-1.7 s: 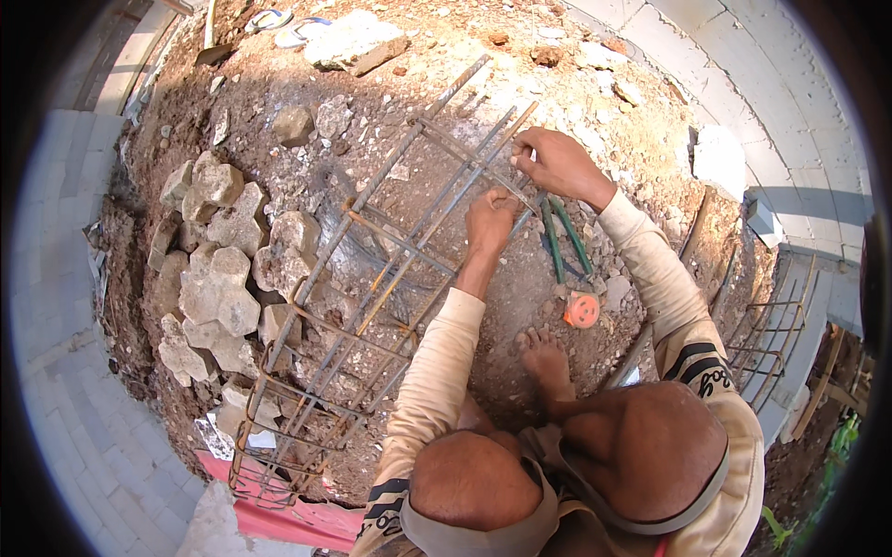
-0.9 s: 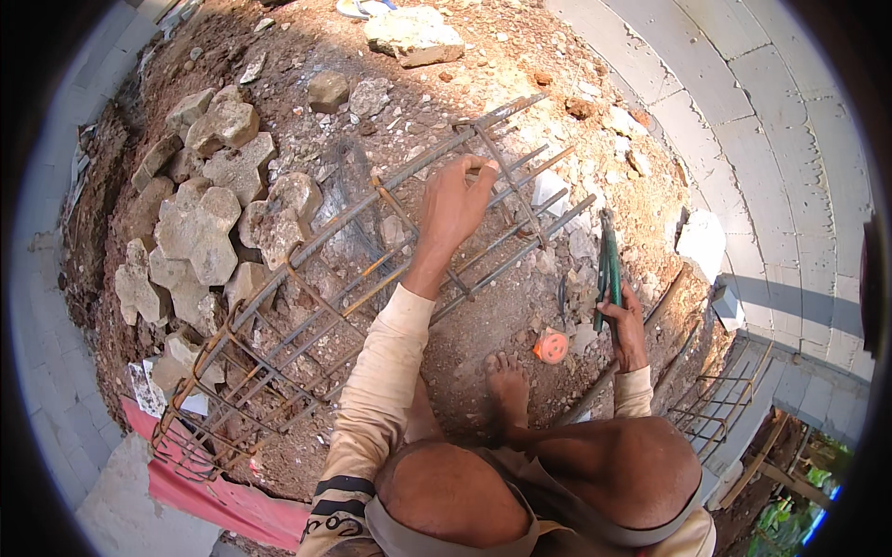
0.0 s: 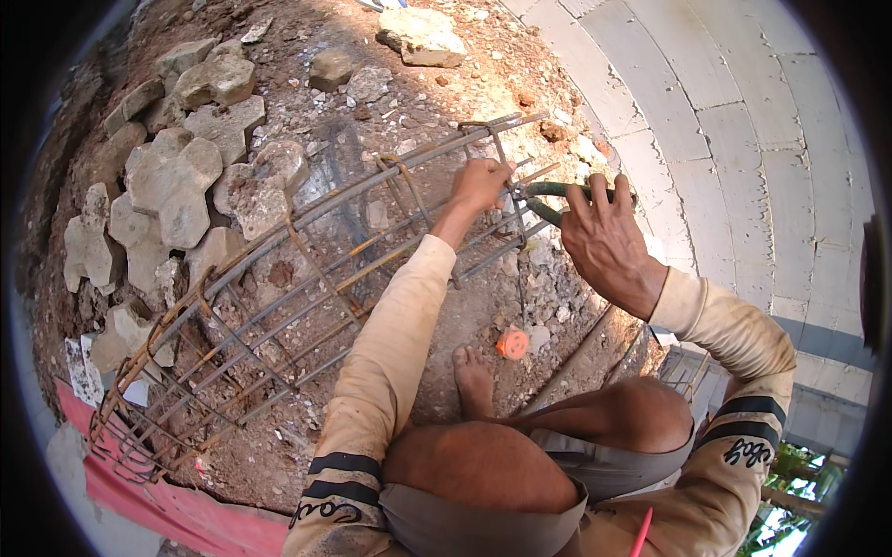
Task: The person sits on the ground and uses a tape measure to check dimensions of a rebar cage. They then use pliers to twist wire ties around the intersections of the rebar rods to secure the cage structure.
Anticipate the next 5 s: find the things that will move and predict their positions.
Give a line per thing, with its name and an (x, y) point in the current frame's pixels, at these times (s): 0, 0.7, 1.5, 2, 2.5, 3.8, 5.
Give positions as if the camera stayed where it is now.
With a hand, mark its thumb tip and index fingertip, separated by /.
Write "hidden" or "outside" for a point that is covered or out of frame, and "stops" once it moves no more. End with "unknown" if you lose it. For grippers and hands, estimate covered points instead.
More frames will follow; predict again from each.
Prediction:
rusty rebar cage: (321, 281) (315, 282) (313, 277) (313, 279) (330, 280) (348, 283) (328, 276)
green-handled pliers: (557, 199) (557, 254) (598, 242) (599, 173) (541, 116) (506, 86) (564, 121)
left hand: (514, 161)/(502, 182) (513, 166)/(506, 176) (511, 164)/(503, 169) (502, 158)/(494, 153) (510, 165)/(499, 153) (513, 169)/(505, 145) (356, 158)/(341, 152)
right hand: (580, 233)/(584, 222) (572, 295)/(573, 253) (574, 279)/(577, 257) (617, 225)/(623, 210) (613, 114)/(586, 105) (550, 54)/(523, 50) (614, 153)/(615, 144)

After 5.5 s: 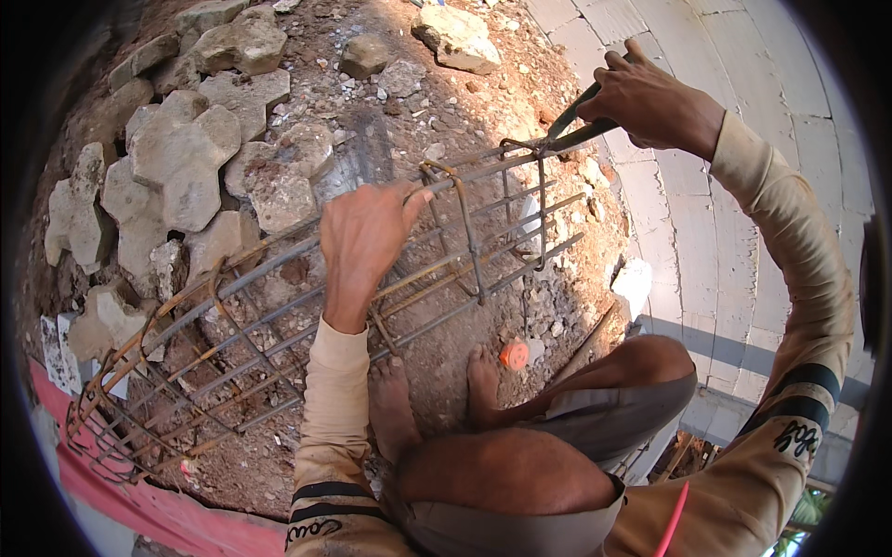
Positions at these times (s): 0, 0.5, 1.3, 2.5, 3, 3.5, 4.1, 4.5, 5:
rusty rebar cage: (355, 285) (359, 286) (360, 264) (355, 267) (354, 275) (358, 275) (369, 277) (372, 289) (372, 289)
green-handled pliers: (583, 117) (596, 140) (551, 203) (578, 208) (590, 243) (583, 270) (569, 285) (545, 307) (525, 305)
left hand: (429, 197)/(405, 192) (428, 194)/(403, 191) (500, 122)/(485, 114) (523, 184)/(524, 177) (498, 201)/(508, 193) (492, 198)/(505, 192) (533, 183)/(534, 178) (521, 193)/(535, 176) (298, 383)/(284, 370)
right hand: (611, 111)/(588, 114) (642, 133)/(621, 122) (558, 237)/(555, 219) (584, 241)/(590, 233) (583, 277)/(591, 273) (575, 303)/(585, 306) (558, 315)/(563, 316) (536, 328)/(540, 330) (528, 327)/(536, 322)

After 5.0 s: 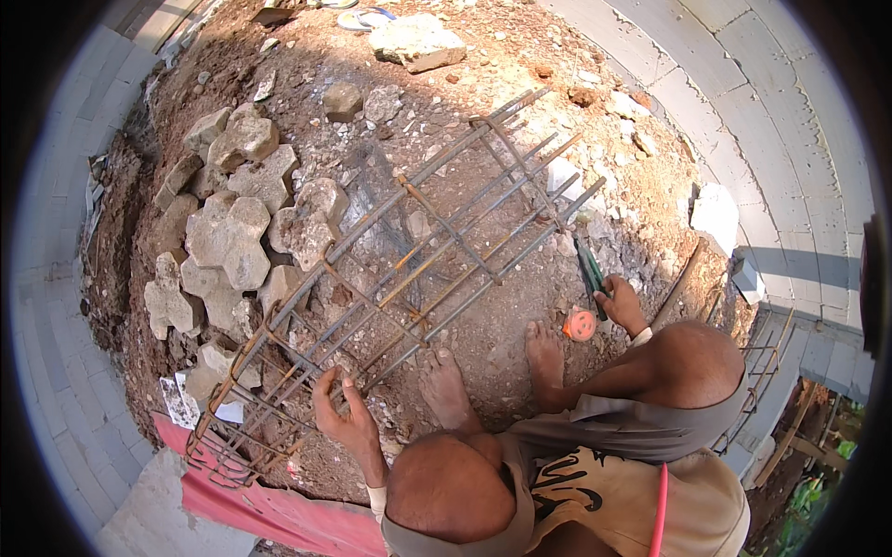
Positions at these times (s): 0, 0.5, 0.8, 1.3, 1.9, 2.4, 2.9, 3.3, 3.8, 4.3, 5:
rusty rebar cage: (369, 304) (370, 296) (372, 301) (359, 315) (367, 312) (378, 340) (304, 383) (303, 397) (317, 412) (368, 410) (357, 438)
left hand: (344, 381)/(333, 372) (314, 434)/(300, 431) (318, 424)/(305, 421) (319, 423)/(309, 425) (295, 423)/(307, 434) (235, 428)/(248, 449) (256, 403)/(255, 421) (244, 458)/(241, 465) (235, 484)/(264, 495) (281, 543)/(307, 549) (383, 231)/(358, 234)
right hand: (598, 293)/(607, 285) (579, 258)/(581, 253) (580, 238)/(581, 232) (579, 218)/(564, 214) (587, 214)/(573, 212) (574, 156)/(573, 163) (545, 103)/(550, 108) (543, 91)/(550, 100) (529, 93)/(535, 102) (408, 200)/(429, 198) (446, 233)/(468, 239)

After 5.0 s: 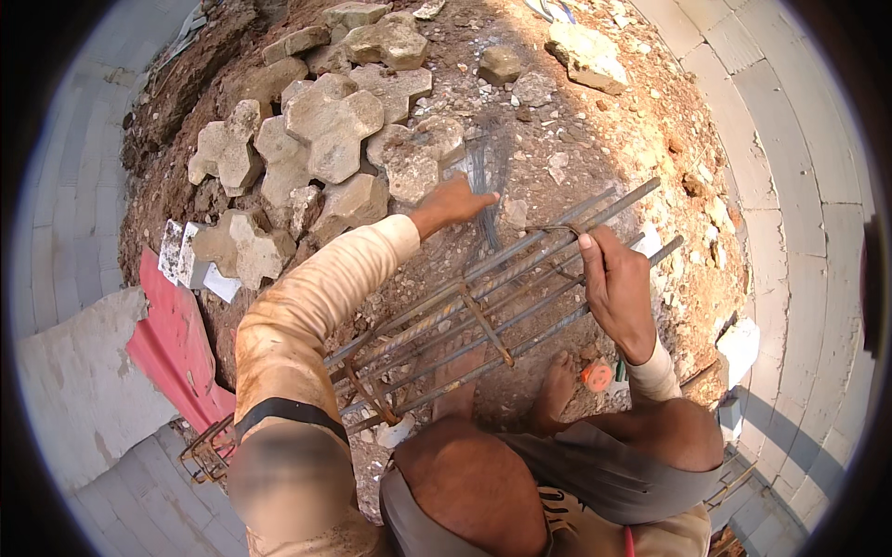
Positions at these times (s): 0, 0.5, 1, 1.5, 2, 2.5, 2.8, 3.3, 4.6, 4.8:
rusty rebar cage: (383, 373) (404, 362) (387, 365) (377, 359) (424, 335) (424, 335) (424, 335) (457, 314) (448, 320) (445, 318)
green-handled pliers: (620, 369) (620, 369) (620, 369) (620, 369) (620, 369) (620, 369) (634, 340) (633, 330) (582, 312) (627, 315)
bundle of grey tie wire: (486, 174) (523, 151) (402, 61) (244, 159) (258, 152) (273, 177) stops
left hand: (497, 199)/(466, 186) (534, 194)/(526, 157) (399, 43)/(366, 11) (246, 156)/(230, 132) (260, 160)/(243, 130) (483, 203)/(494, 177) (572, 299)/(611, 245) (567, 294)/(608, 249) (561, 288)/(601, 247) (561, 290)/(601, 248)
right hand: (587, 240)/(596, 255) (604, 250)/(608, 268) (611, 246)/(609, 258) (583, 216)/(593, 224) (797, 392)/(838, 383) (767, 363)/(791, 339) (631, 341)/(646, 334) (624, 341)/(638, 338) (590, 342)/(596, 313) (594, 336)/(600, 330)

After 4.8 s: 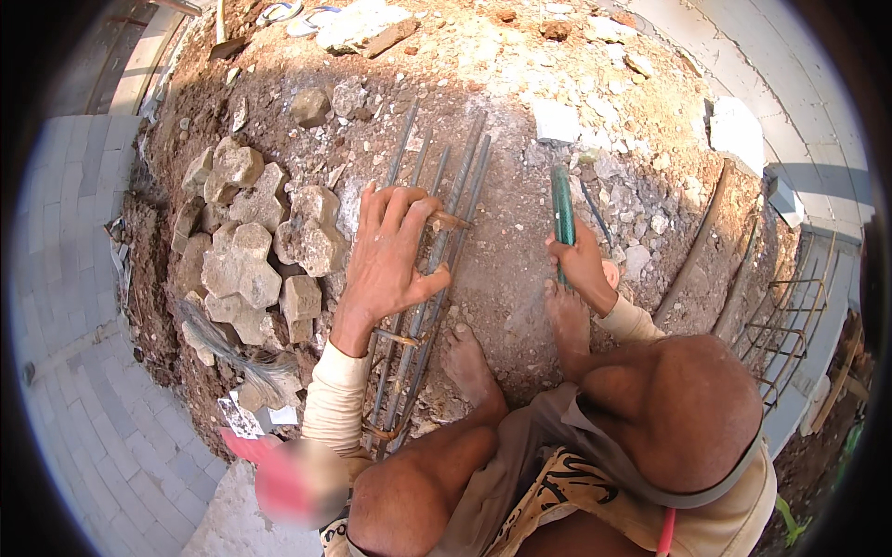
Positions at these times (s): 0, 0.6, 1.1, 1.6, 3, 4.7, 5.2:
rusty rebar cage: (400, 351) (395, 349) (392, 343) (388, 346) (384, 363) (396, 379) (399, 379)
green-handled pliers: (562, 206) (557, 206) (549, 212) (545, 213) (567, 197) stops
left hand: (436, 269)/(433, 204) (434, 257)/(421, 193) (390, 220)/(380, 194) (387, 221)/(376, 194) (365, 211)/(376, 207) (383, 199)/(382, 200) (385, 196)/(377, 192)
right hand: (547, 251)/(550, 240) (571, 248)/(565, 208) (560, 244)/(564, 214) (557, 242)/(560, 206) (484, 147)/(480, 140) (402, 183)/(385, 178) (366, 201)/(350, 201)

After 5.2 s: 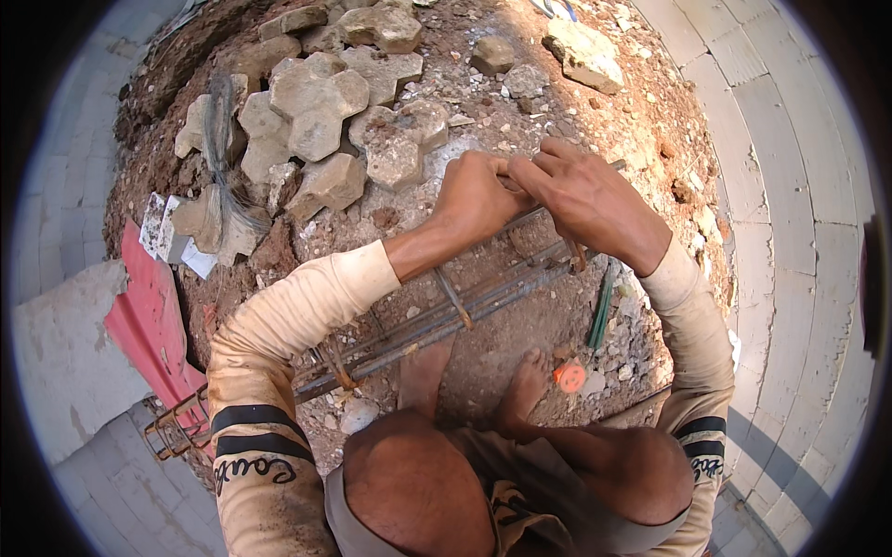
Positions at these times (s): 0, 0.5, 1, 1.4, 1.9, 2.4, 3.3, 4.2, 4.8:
rusty rebar cage: (390, 334) (393, 333) (388, 325) (404, 315) (392, 319) (370, 331) (349, 354) (368, 357) (366, 352)
green-handled pliers: (602, 306) (602, 306) (602, 306) (602, 306) (601, 302) (669, 307) (566, 101) (539, 118) (552, 118)
left hand: (540, 193)/(529, 181) (545, 185)/(537, 183) (535, 179)/(536, 180) (538, 160)/(533, 164) (547, 188)/(524, 181) (536, 186)/(540, 176) (569, 227)/(552, 239) (586, 225)/(566, 226) (580, 213)/(561, 217)
right hand: (544, 186)/(540, 175) (570, 176)/(563, 158) (558, 189)/(557, 179) (538, 172)/(538, 158) (590, 314)/(604, 313) (667, 336)/(671, 326) (614, 82)/(598, 104) (576, 71)/(543, 95) (625, 70)/(589, 74)

